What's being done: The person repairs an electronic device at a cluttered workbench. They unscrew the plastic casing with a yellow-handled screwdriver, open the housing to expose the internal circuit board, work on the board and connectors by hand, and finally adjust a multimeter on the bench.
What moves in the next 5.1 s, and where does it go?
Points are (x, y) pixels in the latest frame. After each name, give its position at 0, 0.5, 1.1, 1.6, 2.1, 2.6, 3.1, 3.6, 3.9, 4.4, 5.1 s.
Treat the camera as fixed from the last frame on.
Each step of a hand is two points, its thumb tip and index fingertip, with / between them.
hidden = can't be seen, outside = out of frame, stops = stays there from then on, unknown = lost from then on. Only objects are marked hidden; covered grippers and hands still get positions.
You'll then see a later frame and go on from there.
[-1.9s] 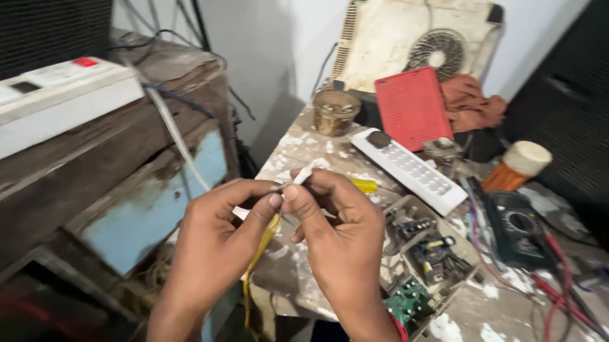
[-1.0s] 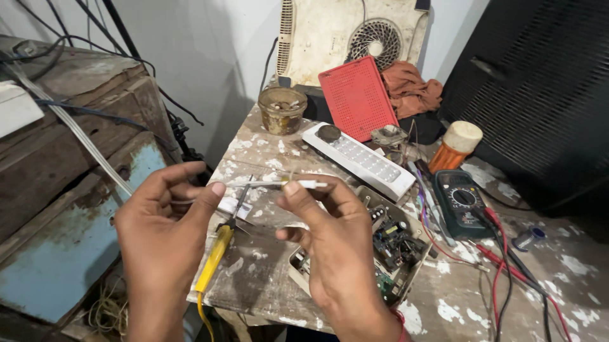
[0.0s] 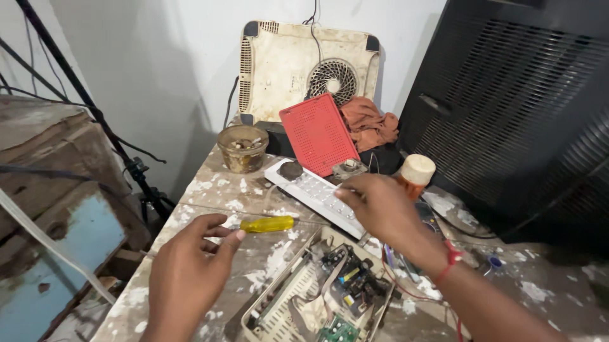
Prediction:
thin white-handled wire tool: (253, 209) (265, 198) stops
beige open device casing with circuit boards: (322, 293) (322, 293) (322, 293) (322, 293) (317, 289) (294, 279) (280, 270) (281, 267) (283, 265) (286, 264) (280, 268)
left hand: (243, 232)/(223, 219) (223, 212)/(204, 210) (268, 210)/(250, 207) (282, 257)/(271, 250) (276, 287)/(268, 270) (259, 259)/(249, 243) (245, 258)/(231, 244) (229, 261)/(231, 241) (220, 259)/(223, 240) (238, 254)/(229, 241) (221, 250)/(215, 231)
right hand: (338, 193)/(343, 188) (290, 177)/(290, 169) (307, 213)/(311, 203) (340, 242)/(337, 223) (319, 291)/(313, 275) (288, 320)/(286, 307) (285, 306)/(283, 294) (298, 269)/(293, 257) (316, 238)/(310, 224) (325, 262)/(317, 247) (317, 240)/(313, 226)

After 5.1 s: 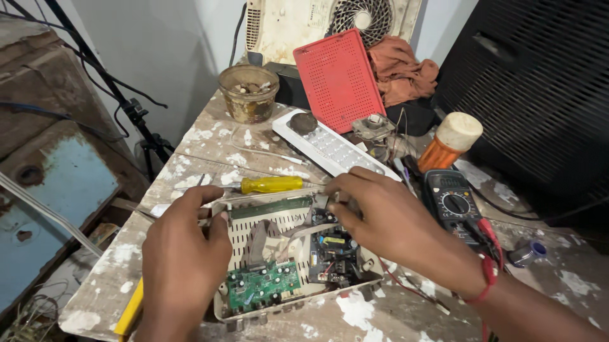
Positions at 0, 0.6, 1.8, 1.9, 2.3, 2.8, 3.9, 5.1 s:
beige open device casing with circuit boards: (290, 252) (285, 254) (284, 264) (284, 261) (280, 198) (265, 197) (266, 201) (268, 215)
left hand: (221, 215)/(214, 192) (207, 208)/(208, 198) (210, 197)/(229, 215) (204, 197)/(222, 216) (173, 194)/(195, 186) (176, 211)/(200, 189) (187, 216)/(205, 189) (225, 228)/(217, 207)
right hand: (335, 211)/(330, 194) (234, 225)/(235, 204) (221, 224)/(236, 211) (218, 222)/(231, 211) (201, 211)/(208, 200) (207, 211)/(212, 214) (214, 220)/(219, 224) (401, 239)/(409, 231)

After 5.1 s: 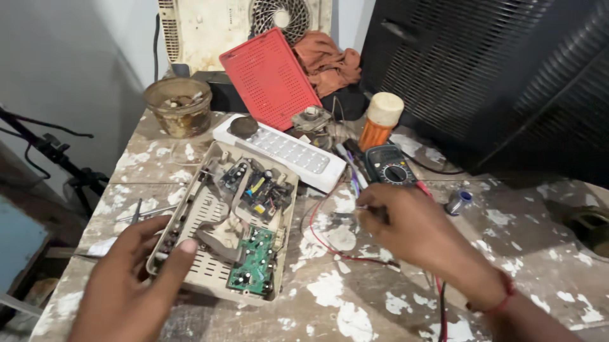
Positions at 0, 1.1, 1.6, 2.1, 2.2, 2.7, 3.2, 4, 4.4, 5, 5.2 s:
beige open device casing with circuit boards: (228, 223) (230, 228) (240, 229) (340, 186) (357, 172) (302, 200) (265, 207) (215, 229) (199, 228) (189, 192) (193, 188)
yellow-handled screwdriver: (152, 211) (152, 211) (152, 211) (152, 211) (152, 211) (211, 193) (86, 149) (45, 239) outside outside outside
left hand: (183, 245)/(171, 227) (126, 287)/(99, 271) (159, 241)/(146, 239) (179, 231)/(168, 231) (181, 238)/(170, 230) (202, 208)/(205, 196) (120, 152)/(106, 149) (65, 225)/(72, 229) outside outside outside
right hand: (354, 214)/(360, 205) (167, 284)/(193, 265) (285, 206)/(310, 188) (368, 151)/(369, 141) (398, 145)/(401, 124) (341, 171)/(340, 146) (301, 172)/(300, 146) (243, 189)/(246, 165) (192, 320)/(208, 287) (222, 234)/(235, 231) (227, 234)/(241, 230)

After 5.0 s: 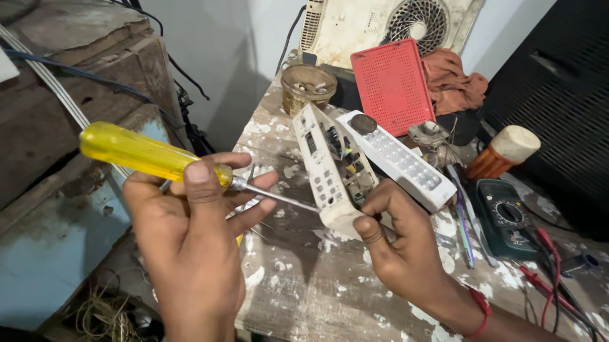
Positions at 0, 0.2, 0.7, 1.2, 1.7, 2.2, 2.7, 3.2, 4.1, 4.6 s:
beige open device casing with circuit boards: (335, 171) (337, 169) (339, 166) (335, 169) (334, 170) (332, 172) (326, 193) (336, 190) stops
yellow-handled screwdriver: (195, 171) (184, 169) (211, 162) (219, 160) (219, 165) (194, 170) (198, 178) (197, 196) (204, 215) (211, 213)
left hand: (195, 160)/(187, 161) (189, 160)/(172, 153) (216, 157)/(204, 147) (226, 155)/(211, 149) (226, 158)/(206, 152) (244, 173)/(245, 159) (230, 201)/(250, 192) (237, 200)/(244, 207) (260, 215)/(255, 215) (267, 219)/(262, 222)
right hand: (355, 217)/(366, 218) (358, 218)/(369, 219) (363, 219)/(373, 219) (359, 223)/(369, 222) (352, 228)/(362, 225) (334, 227)/(348, 226) (328, 255)/(326, 248) (315, 249)/(330, 242) (328, 244)/(337, 220) (332, 229)/(326, 226)

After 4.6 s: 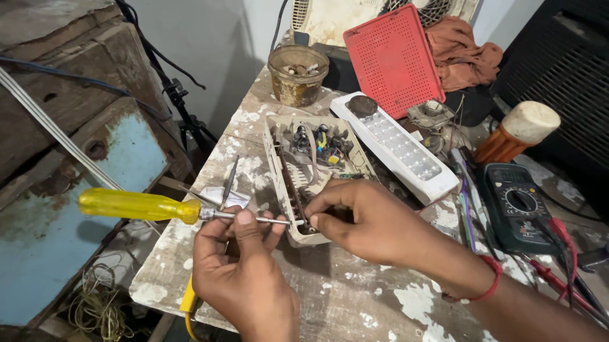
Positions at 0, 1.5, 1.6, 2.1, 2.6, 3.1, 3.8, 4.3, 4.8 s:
beige open device casing with circuit boards: (319, 176) (317, 173) (317, 172) (315, 172) (317, 172) (319, 176) (319, 175) (322, 176) (324, 193)
yellow-handled screwdriver: (179, 210) (179, 208) (179, 208) (178, 213) (178, 211) (187, 201) (187, 204) (201, 199) (287, 142)
left hand: (243, 214)/(239, 217) (247, 212)/(243, 217) (247, 212)/(240, 219) (250, 212)/(241, 219) (248, 214)/(239, 220) (258, 214)/(244, 218) (253, 213)/(241, 217) (265, 211)/(255, 219) (312, 208)/(306, 201)
right hand: (314, 223)/(309, 220) (313, 222)/(311, 222) (314, 222)/(312, 221) (310, 221)/(312, 223) (309, 226)/(307, 222) (317, 227)/(318, 228) (315, 223)/(312, 226) (335, 232)/(338, 224) (307, 172)/(303, 147)

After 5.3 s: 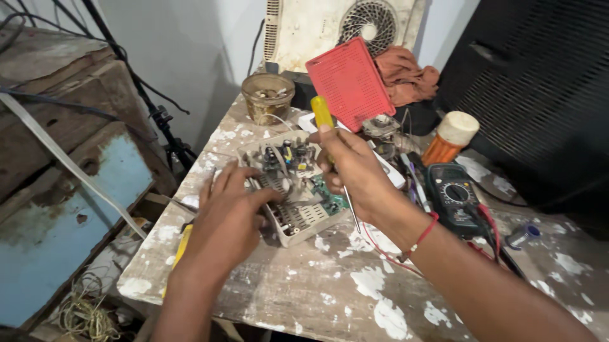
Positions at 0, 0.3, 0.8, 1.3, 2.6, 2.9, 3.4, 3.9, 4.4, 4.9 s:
beige open device casing with circuit boards: (295, 185) (292, 181) (275, 162) (275, 154) (261, 133) (259, 132) (261, 139) (261, 146) (258, 160) (256, 164)
yellow-handled screwdriver: (332, 152) (334, 154) (370, 138) (389, 171) (387, 158) (371, 172) (381, 173) (378, 180) (377, 194) (371, 195)
left hand: (258, 225)/(280, 194) (265, 219)/(283, 193) (303, 192)/(301, 172) (313, 175)/(314, 142) (300, 142)/(296, 117) (304, 138)/(295, 116) (318, 139)/(311, 114) (317, 147)/(314, 124) (317, 172)/(314, 160) (315, 170)/(311, 158)
right hand: (326, 129)/(312, 145) (322, 139)/(319, 158) (367, 124)/(355, 137) (388, 176)/(406, 160) (382, 176)/(405, 162) (370, 191)/(376, 182) (393, 182)/(386, 188) (382, 196)/(387, 186) (394, 190)/(383, 200) (379, 206)/(373, 204)

